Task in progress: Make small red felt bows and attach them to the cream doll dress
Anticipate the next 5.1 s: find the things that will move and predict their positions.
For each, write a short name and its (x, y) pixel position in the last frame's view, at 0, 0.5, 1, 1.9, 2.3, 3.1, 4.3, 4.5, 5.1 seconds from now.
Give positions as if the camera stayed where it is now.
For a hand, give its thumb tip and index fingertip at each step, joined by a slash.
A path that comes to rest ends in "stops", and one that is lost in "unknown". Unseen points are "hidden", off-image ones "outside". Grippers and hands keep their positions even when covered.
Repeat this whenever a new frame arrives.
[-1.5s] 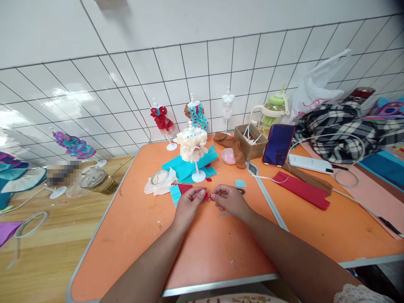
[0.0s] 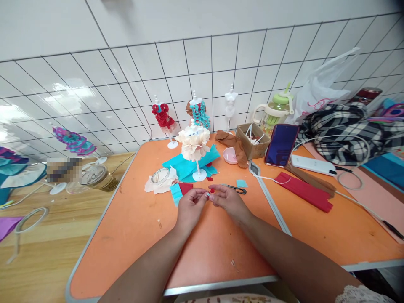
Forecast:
right hand: (209, 195)/(209, 188) (211, 193)/(212, 191) (209, 194)/(211, 193) (210, 197)/(212, 197) (209, 196)/(211, 197) (210, 195)/(211, 192) (216, 199)/(213, 198) stops

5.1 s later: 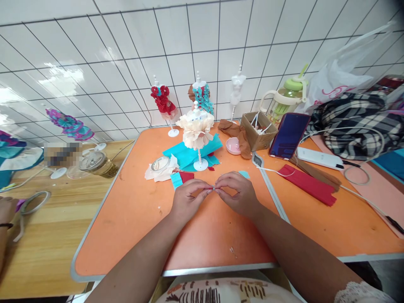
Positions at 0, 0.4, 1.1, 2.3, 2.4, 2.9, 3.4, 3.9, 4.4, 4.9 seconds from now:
left hand: (210, 189)/(212, 189) (204, 197)/(213, 196) (207, 197)/(210, 181) (212, 189)/(209, 193) (213, 188)/(210, 192) (205, 188)/(208, 185) (206, 187)/(210, 177) (211, 187)/(213, 188) (208, 182)/(212, 185) (212, 186)/(210, 188)
right hand: (218, 189)/(215, 190) (216, 193)/(215, 194) (218, 188)/(220, 174) (218, 188)/(222, 187) (218, 189)/(222, 184) (221, 176)/(214, 185) (215, 187)/(215, 186) (213, 190)/(213, 185) (214, 187)/(214, 184) (214, 185)/(214, 184)

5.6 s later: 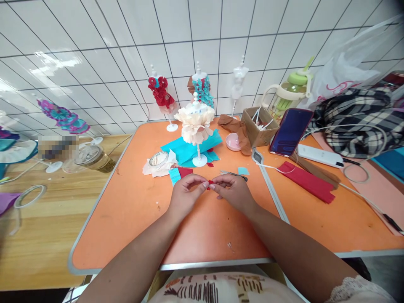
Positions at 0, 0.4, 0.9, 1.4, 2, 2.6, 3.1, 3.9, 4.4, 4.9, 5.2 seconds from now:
black thread snips: (238, 176) (238, 176) (238, 176) (238, 176) (230, 174) hidden hidden (243, 180) stops
right hand: (210, 186)/(209, 184) (210, 185)/(211, 183) (212, 183)/(211, 183) (214, 186)/(213, 188) (223, 175)/(222, 169) (217, 185)/(208, 186) (215, 189)/(210, 190) (216, 182)/(214, 181) (214, 181)/(214, 183) (211, 181)/(213, 184) (211, 184)/(212, 183)

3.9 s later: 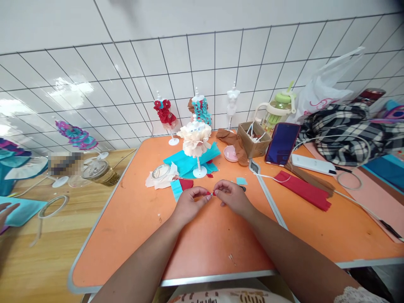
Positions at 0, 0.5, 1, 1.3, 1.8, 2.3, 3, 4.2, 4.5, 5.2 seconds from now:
small red bow: (210, 194) (211, 194) (211, 195) (210, 195) (213, 190) (204, 190) (201, 192) (205, 200) stops
long red sheet: (303, 190) (303, 190) (303, 190) (303, 190) (303, 190) (303, 190) (303, 190) (303, 190) (308, 193) (266, 182)
left hand: (211, 197)/(210, 196) (213, 198)/(211, 198) (214, 198)/(213, 198) (214, 197)/(212, 197) (214, 194)/(211, 194) (212, 194)/(209, 194) (213, 195)/(212, 197) (204, 193)/(206, 191) (204, 194)/(208, 192) (208, 195)/(205, 176)
right hand: (216, 192)/(214, 191) (214, 191)/(215, 193) (211, 191)/(214, 194) (211, 194)/(212, 193) (214, 188)/(212, 187) (212, 191)/(213, 193) (213, 190)/(210, 190) (260, 175)/(262, 176) (264, 173)/(263, 176) (230, 182)/(230, 184)

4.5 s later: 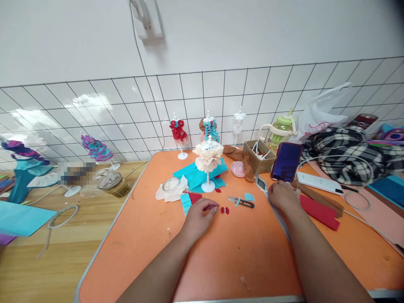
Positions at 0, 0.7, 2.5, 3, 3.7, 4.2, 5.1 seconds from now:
long red sheet: (318, 211) (279, 198) hidden (302, 175) stops
long white tape strip: hidden hidden (238, 231) (231, 225) (233, 232) (229, 231) (263, 216)
left hand: (216, 208)/(219, 207) (220, 209)/(217, 190) (232, 238)/(234, 237) (225, 213)/(228, 215) (220, 208)/(222, 201) (220, 210)/(222, 212) (216, 202)/(217, 196)
right hand: (273, 189)/(271, 192) (240, 197)/(240, 199) unknown

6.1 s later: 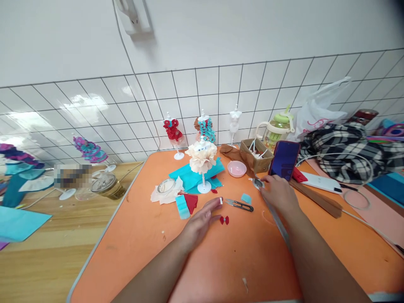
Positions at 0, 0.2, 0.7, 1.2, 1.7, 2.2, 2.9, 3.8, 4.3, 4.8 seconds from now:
small white tape piece: (221, 201) (218, 199) (221, 200) (229, 197) (218, 209) stops
left hand: (210, 212)/(221, 201) (204, 204)/(218, 198) (207, 206)/(222, 201) (216, 211)/(219, 211) (216, 213)/(222, 213) (216, 213)/(218, 217) (212, 215)/(216, 221) (217, 213)/(219, 217) (214, 214)/(216, 220) (214, 214)/(218, 219)
right hand: (260, 187)/(261, 182) (230, 202)/(226, 199) (226, 202)/(225, 204) (229, 196)/(229, 198) (219, 207)/(217, 211) (219, 212)/(216, 214) (218, 212)/(215, 215) (219, 211)/(218, 214) (220, 214)/(216, 214) (221, 206)/(220, 207)

